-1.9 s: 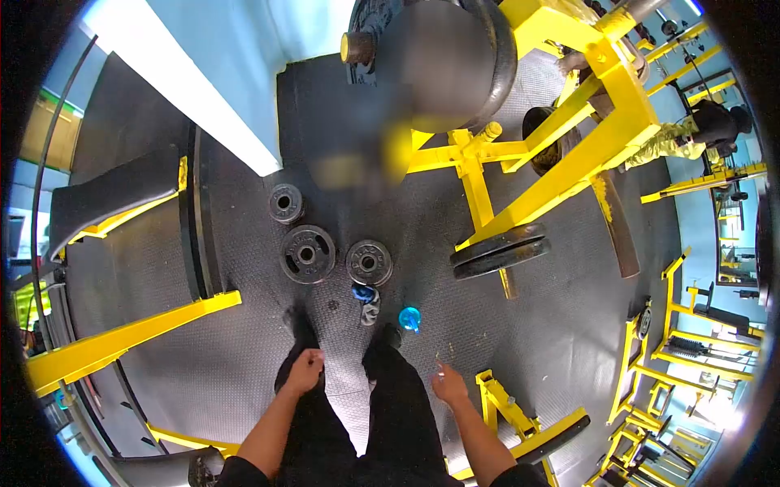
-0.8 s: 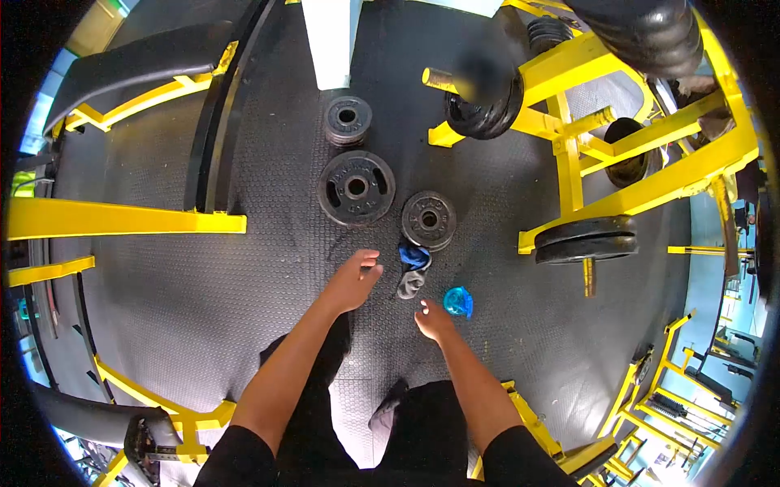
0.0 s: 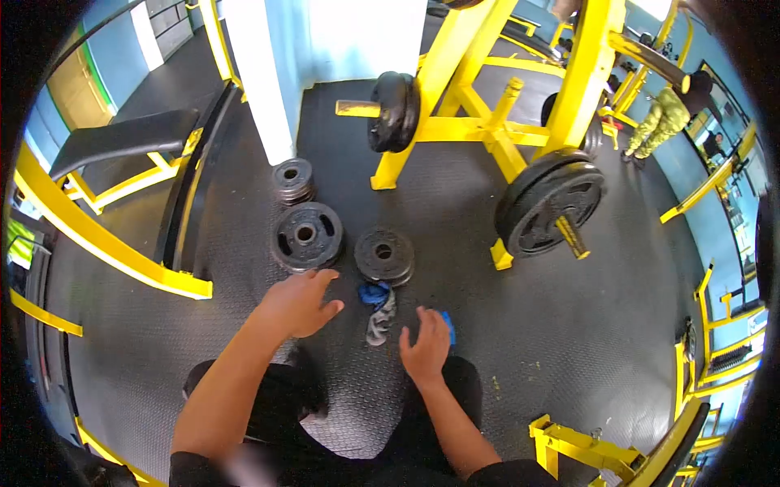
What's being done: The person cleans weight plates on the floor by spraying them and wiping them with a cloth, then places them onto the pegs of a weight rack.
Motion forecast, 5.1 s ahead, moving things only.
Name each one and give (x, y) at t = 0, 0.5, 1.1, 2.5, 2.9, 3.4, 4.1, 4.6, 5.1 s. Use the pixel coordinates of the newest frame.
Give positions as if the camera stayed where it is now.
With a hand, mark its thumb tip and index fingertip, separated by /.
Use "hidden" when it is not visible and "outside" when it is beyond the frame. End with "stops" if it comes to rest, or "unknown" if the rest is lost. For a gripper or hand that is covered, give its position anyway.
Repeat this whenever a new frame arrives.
blue spray bottle: (447, 326) (417, 329) (406, 367) (351, 250) (348, 263) (359, 335) (369, 368) (365, 408) (378, 392)
black weight plate with grip slots: (306, 234) (306, 234) (306, 234) (306, 236) (307, 245) (315, 309) (323, 325) stops
left hand: (338, 306)/(331, 275) (366, 321)/(362, 284) (409, 330)/(415, 310) (289, 255)/(268, 249) (287, 265)/(269, 259) (291, 322)/(271, 312) (310, 291)/(303, 278) (313, 329)/(302, 303) (304, 302)/(298, 276)
right hand: (399, 337)/(416, 309) (424, 330)/(429, 313) (401, 364)/(412, 320) (329, 228)/(347, 214) (336, 237)/(343, 225) (342, 307)/(355, 292) (359, 351)/(360, 326) (347, 387)/(347, 370) (368, 370)/(373, 358)

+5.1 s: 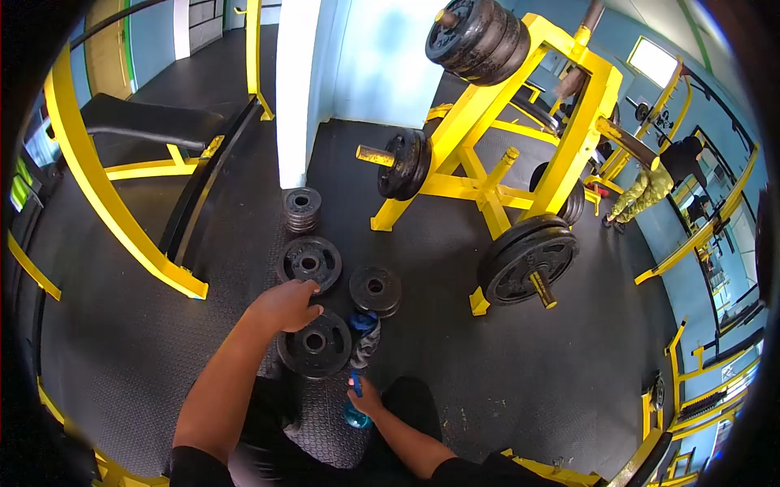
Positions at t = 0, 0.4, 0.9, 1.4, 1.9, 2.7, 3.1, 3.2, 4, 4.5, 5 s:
blue spray bottle: (356, 410) (348, 408) (354, 405) (339, 405) (339, 396) (396, 358) stops
grey and blue cloth: (364, 337) (364, 337) (364, 337) (364, 337) (364, 337) (364, 337) (364, 337) (364, 337) (364, 329) (329, 361) (337, 339)
left hand: (319, 312)/(314, 291) (319, 307)/(315, 285) (315, 307)/(309, 290) (302, 296)/(294, 285) (304, 292)/(299, 276) (307, 278)/(303, 252) (302, 285)/(296, 265) (296, 283)/(290, 262) (285, 278)/(281, 267) (299, 288)/(291, 274) (291, 291)/(283, 283)
right hand: (349, 389)/(354, 379) (339, 388)/(340, 378) (339, 384)/(341, 377) (323, 383)/(324, 381) (332, 374)/(330, 368) (391, 361)/(417, 341) (390, 349)/(402, 330) (373, 338)/(385, 325) (390, 316)/(385, 308) (316, 370)/(316, 359) (283, 330)/(291, 308)

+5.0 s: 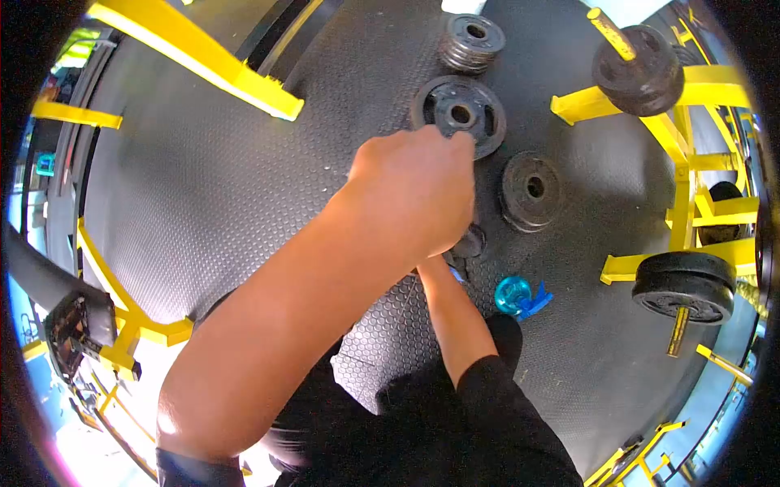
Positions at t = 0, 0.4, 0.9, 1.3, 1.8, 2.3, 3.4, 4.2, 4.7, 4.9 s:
grey and blue cloth: (466, 247) (457, 253) (471, 212) (429, 225) (435, 202) (450, 253) (398, 255) stops
black weight plate with grip slots: (431, 235) (431, 235) (431, 235) (431, 235) (431, 235) (431, 235) (431, 235) (429, 234) (439, 200) (438, 213)
left hand: (457, 184)/(443, 156) (483, 184)/(474, 151) (446, 195)/(440, 163) (449, 157)/(443, 129) (365, 206)/(369, 194) (375, 214)/(373, 201) (377, 238)/(392, 226) (359, 238)/(382, 235) (403, 193)/(405, 164) (411, 187)/(396, 172)
right hand: (396, 205)/(419, 176) (412, 265)/(428, 240) (424, 187)/(452, 167) (391, 277)/(385, 250) (375, 214)/(381, 203) (458, 243)/(478, 248) (461, 270)/(464, 250) (464, 295)/(460, 264) (477, 241)/(471, 231) (498, 214)/(481, 219)

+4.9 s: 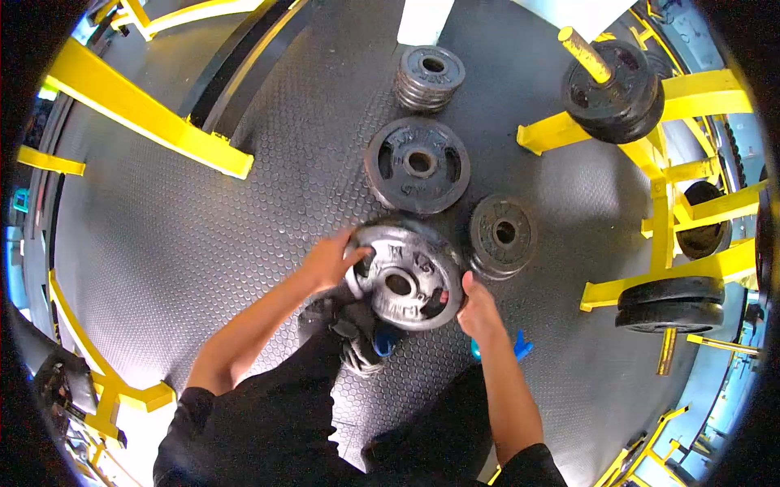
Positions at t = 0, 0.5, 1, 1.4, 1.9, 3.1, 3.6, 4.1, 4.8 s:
blue spray bottle: (514, 347) (514, 347) (514, 347) (492, 358) (388, 403) (433, 355) (450, 356) (471, 357) (471, 357)
grey and blue cloth: (353, 335) (353, 335) (368, 365) (368, 394) outside (344, 459) (341, 478) outside (437, 465)
left hand: (370, 254)/(354, 235) (360, 268)/(340, 264) (355, 366)/(356, 350) (345, 345)/(339, 323) (373, 406)/(317, 363) (355, 327)/(312, 293) (383, 383)/(376, 327) (444, 393)/(413, 359) (392, 344)/(419, 329)
right hand: (466, 275)/(449, 279) (423, 286)/(437, 279) (499, 374)/(548, 354) (496, 341)/(518, 318) (382, 370)/(389, 357) (441, 344)/(467, 340) (445, 357)/(466, 354) (445, 390)/(497, 380) (467, 361)/(473, 351)

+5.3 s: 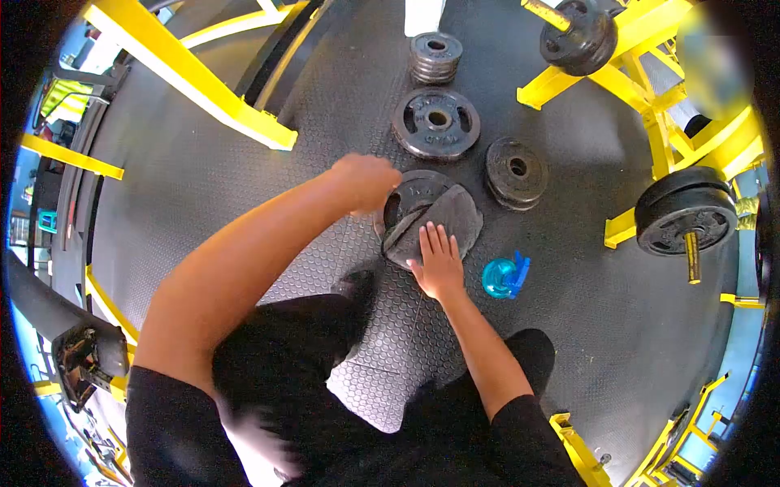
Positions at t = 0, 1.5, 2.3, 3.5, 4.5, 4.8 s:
grey and blue cloth: (436, 226) (388, 191) (439, 285) (533, 193) hidden hidden
black weight plate with grip slots: (417, 212) (417, 212) (422, 217) (448, 441) hidden hidden
left hand: (376, 204)/(390, 187) (333, 196)/(344, 187) (375, 204)/(383, 187) (335, 379)/(330, 285) unknown
right hand: (410, 261)/(423, 229) (369, 232)/(363, 206) (446, 267)/(459, 268) outside/(608, 467) unknown

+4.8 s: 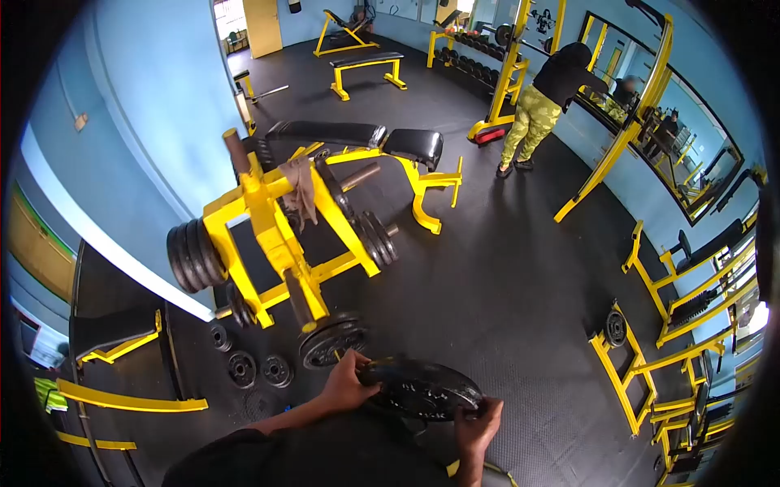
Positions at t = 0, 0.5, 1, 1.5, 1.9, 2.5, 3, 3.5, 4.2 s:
black weight plate with grip slots: (420, 388) (439, 243) (402, 165) (379, 158) (369, 162) (344, 173) (339, 178) (345, 182) (345, 182)
left hand: (381, 386)/(364, 362) (413, 254)/(394, 247) (400, 191)/(381, 195) (389, 181)/(378, 189) (385, 186)/(377, 193) (365, 202)/(349, 212) (360, 204)/(338, 220) (460, 309)/(453, 324) (447, 385)/(442, 390)
right hand: (461, 409)/(482, 402) (475, 257)/(486, 242) (419, 159)/(416, 147) (383, 152)/(374, 143) (368, 157)/(358, 148) (340, 167)/(321, 152) (341, 171)/(323, 162) (441, 211)/(441, 211) (439, 282)/(437, 281)

